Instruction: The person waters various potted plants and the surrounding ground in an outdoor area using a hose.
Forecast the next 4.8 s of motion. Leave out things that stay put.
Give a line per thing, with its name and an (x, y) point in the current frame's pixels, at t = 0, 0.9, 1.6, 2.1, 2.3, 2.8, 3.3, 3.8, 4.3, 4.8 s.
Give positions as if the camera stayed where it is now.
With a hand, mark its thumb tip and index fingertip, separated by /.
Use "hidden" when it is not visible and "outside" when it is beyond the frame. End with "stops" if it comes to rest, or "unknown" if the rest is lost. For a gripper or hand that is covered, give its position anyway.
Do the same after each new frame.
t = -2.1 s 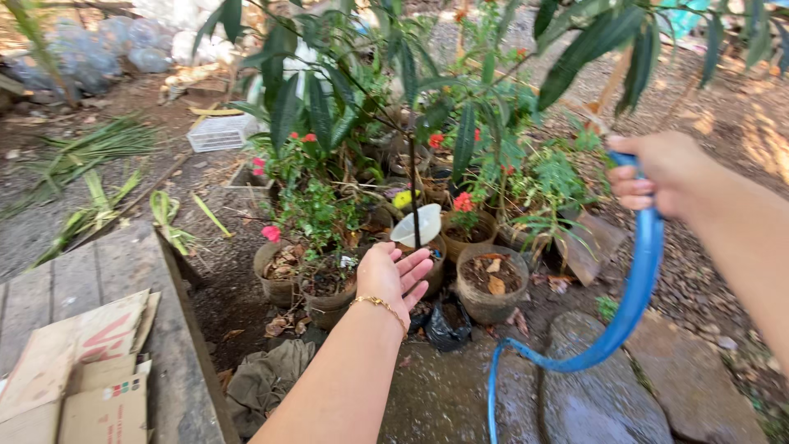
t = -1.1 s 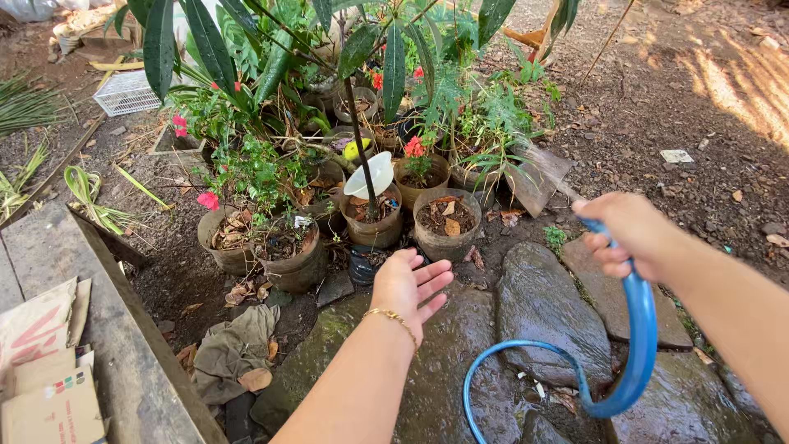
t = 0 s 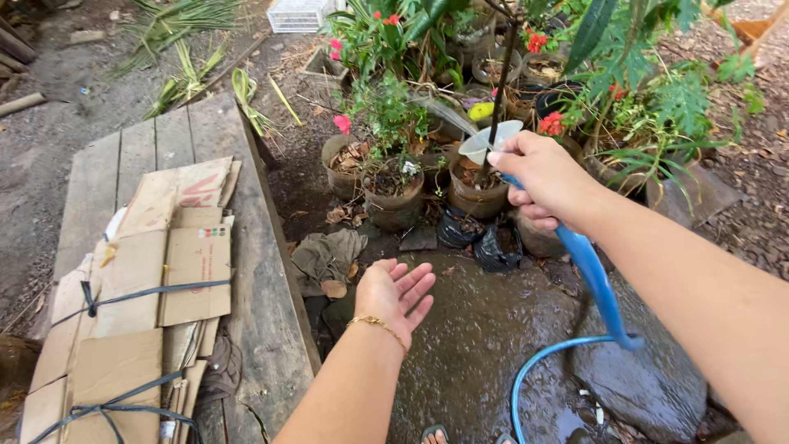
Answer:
blue garden hose: (613, 318) outside outside outside outside outside outside outside outside outside
left hand: (390, 264)/(405, 265) (435, 269)/(454, 275) (591, 299)/(602, 309) (629, 308)/(636, 314) (646, 314)/(654, 321) outside outside outside outside outside
right hand: (479, 162)/(483, 170) (750, 329)/(751, 336) outside outside outside outside outside outside outside outside

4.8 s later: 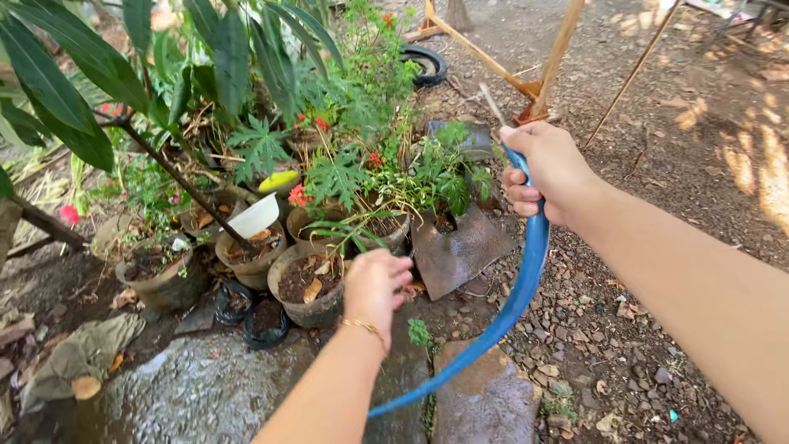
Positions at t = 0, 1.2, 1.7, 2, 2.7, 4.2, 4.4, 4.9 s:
blue garden hose: (515, 306) (488, 195) (483, 167) (500, 161) (498, 180) (488, 181) (484, 183) (481, 186)
left hand: (395, 259)/(397, 251) (378, 157)/(386, 162) (378, 124)/(384, 129) (377, 130)/(385, 134) (412, 135)/(418, 140) (383, 187)/(385, 189) stops
right hand: (511, 136)/(517, 146) (456, 88)/(464, 96) (441, 59)/(450, 69) (471, 53)/(474, 61) (461, 66)/(469, 72) (434, 87)/(444, 93) (432, 85)/(441, 91) (438, 77)/(444, 81)

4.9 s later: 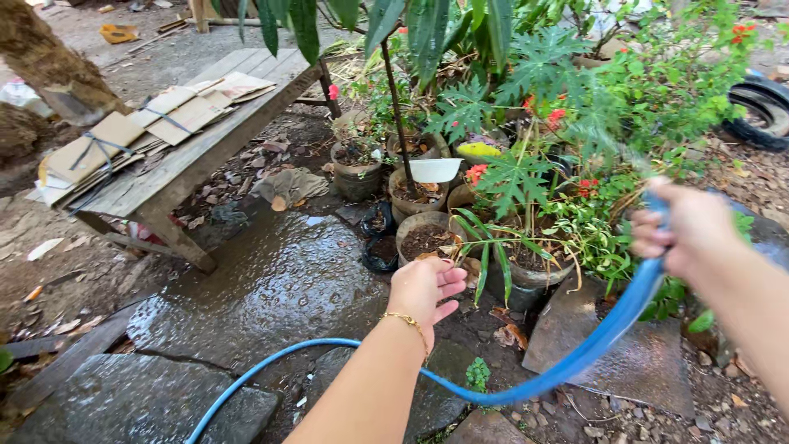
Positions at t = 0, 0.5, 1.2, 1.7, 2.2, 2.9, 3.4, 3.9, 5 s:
blue garden hose: (586, 353) (578, 297) (604, 326) (599, 373) (613, 403) (629, 430) (595, 402) (205, 406) outside
left hand: (441, 263)/(448, 264) (448, 263)/(456, 265) (468, 268)/(476, 269) (465, 269)/(473, 269) (468, 277)/(476, 277) (445, 283)/(456, 284) (407, 299)/(419, 299) outside/(210, 440) outside
right hand: (654, 183)/(657, 194) (676, 111)/(680, 126) (671, 127)/(678, 151) (630, 180)/(638, 197) (600, 232)/(611, 247) (580, 281)/(601, 298) (507, 272)/(516, 281) outside outside

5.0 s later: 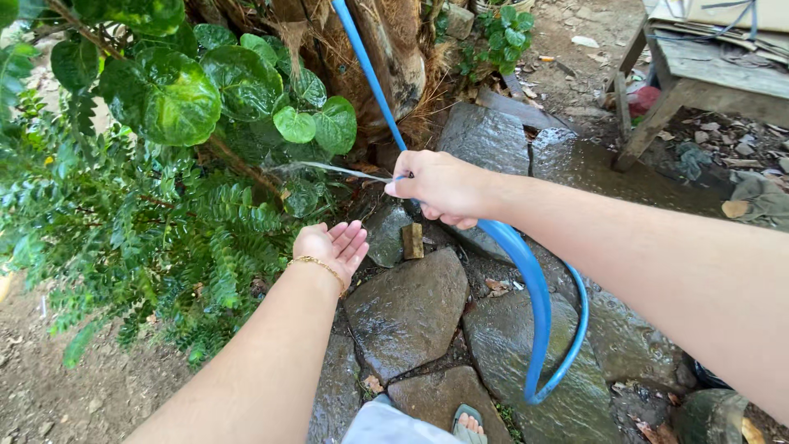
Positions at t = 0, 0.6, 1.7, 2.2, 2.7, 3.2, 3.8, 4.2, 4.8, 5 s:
blue garden hose: (541, 327) (543, 276) (566, 239) (544, 226) (507, 202) (489, 182) (484, 173) (491, 182) (510, 205) (508, 209)
left hand: (323, 226)/(343, 224) (337, 228)/(359, 224) (329, 215)/(342, 221) (307, 185)/(322, 198) (282, 144)/(282, 165) (267, 116)/(270, 129) (272, 139)/(276, 145) (305, 131)/(315, 142) (322, 151)/(325, 155) (321, 155)/(324, 159)
right hand: (387, 188)/(398, 191) (428, 109)/(439, 119) (409, 133)/(421, 138) (400, 127)/(414, 134) (364, 98)/(376, 105) (359, 92)/(369, 100) (356, 96)/(367, 104) (369, 98)/(380, 106) (394, 125)/(406, 135) (392, 126)/(403, 136)

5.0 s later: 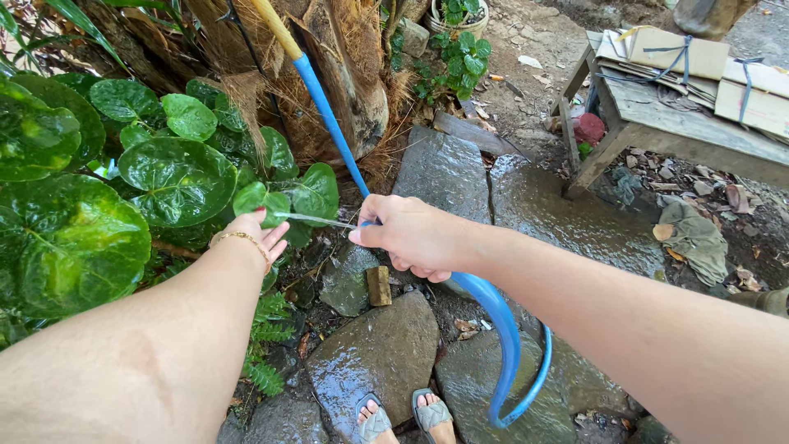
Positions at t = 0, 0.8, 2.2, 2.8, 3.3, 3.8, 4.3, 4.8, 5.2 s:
blue garden hose: (510, 355) (496, 386) outside outside outside outside outside outside outside
left hand: (260, 215)/(265, 216) (246, 278)/(261, 272) outside outside outside outside outside outside outside
right hand: (354, 234)/(369, 235) (303, 334)/(318, 325) outside outside (311, 400)/(332, 378) outside outside unknown

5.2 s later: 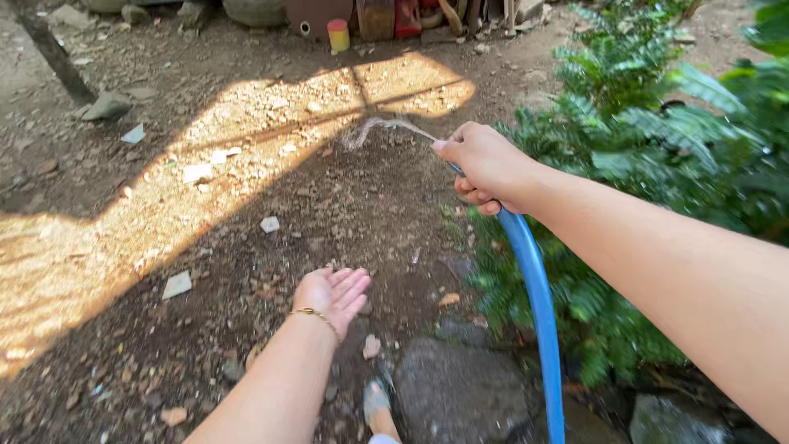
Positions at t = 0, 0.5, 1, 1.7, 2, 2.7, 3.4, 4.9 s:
blue garden hose: (546, 327) (494, 210) (484, 160) (508, 164) (506, 135) (463, 72) (471, 14) outside
left hand: (328, 271)/(351, 269) (297, 184)/(320, 185) (309, 121)/(327, 127) (399, 79)/(414, 88) (409, 56)/(423, 68) (403, 22)/(414, 35) (412, 8)/(422, 20) (211, 9)/(228, 12)
right hand: (441, 147)/(452, 156) (486, 80)/(495, 90) (481, 67)/(484, 76) (550, 87)/(549, 94) (542, 70)/(539, 73) (501, 18)/(499, 23) outside outside

